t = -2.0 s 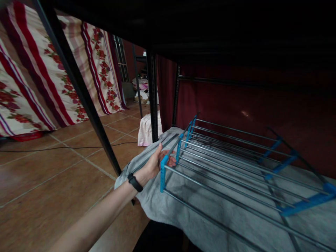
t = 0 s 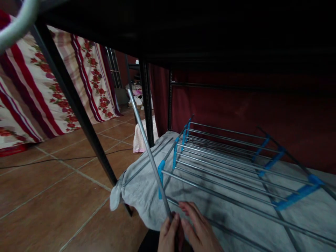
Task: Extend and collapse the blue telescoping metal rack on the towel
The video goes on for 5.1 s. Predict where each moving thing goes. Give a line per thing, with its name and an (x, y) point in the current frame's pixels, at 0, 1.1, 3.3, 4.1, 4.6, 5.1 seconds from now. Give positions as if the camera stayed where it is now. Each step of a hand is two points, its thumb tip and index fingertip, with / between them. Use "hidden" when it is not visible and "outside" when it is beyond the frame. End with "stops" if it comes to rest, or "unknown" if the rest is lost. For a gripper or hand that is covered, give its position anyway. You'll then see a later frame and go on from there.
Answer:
silver metal rod: (150, 154) (184, 205) (222, 226) (224, 228) stops
left hand: (178, 217)/(181, 225) (142, 177)/(141, 173) unknown
right hand: (185, 222)/(178, 209) (210, 219)/(208, 216) (218, 232)/(223, 230) (222, 233)/(227, 232) (216, 231)/(215, 220) (223, 229)/(210, 216)

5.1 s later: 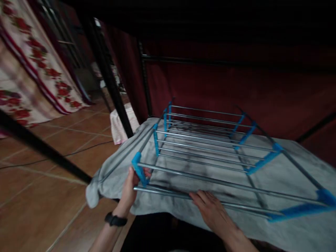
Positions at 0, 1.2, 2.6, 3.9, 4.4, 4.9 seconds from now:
silver metal rod: (202, 200) (199, 197) (195, 192) hidden (197, 189) (194, 189)
right hand: (199, 203)/(189, 195) (154, 190)/(150, 181) (143, 184)/(143, 182) unknown

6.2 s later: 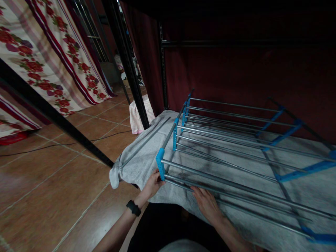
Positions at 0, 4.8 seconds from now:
silver metal rod: (226, 198) (235, 192)
silver metal rod: (223, 163) (230, 149)
left hand: (166, 183)/(165, 181) (231, 162)/(231, 162)

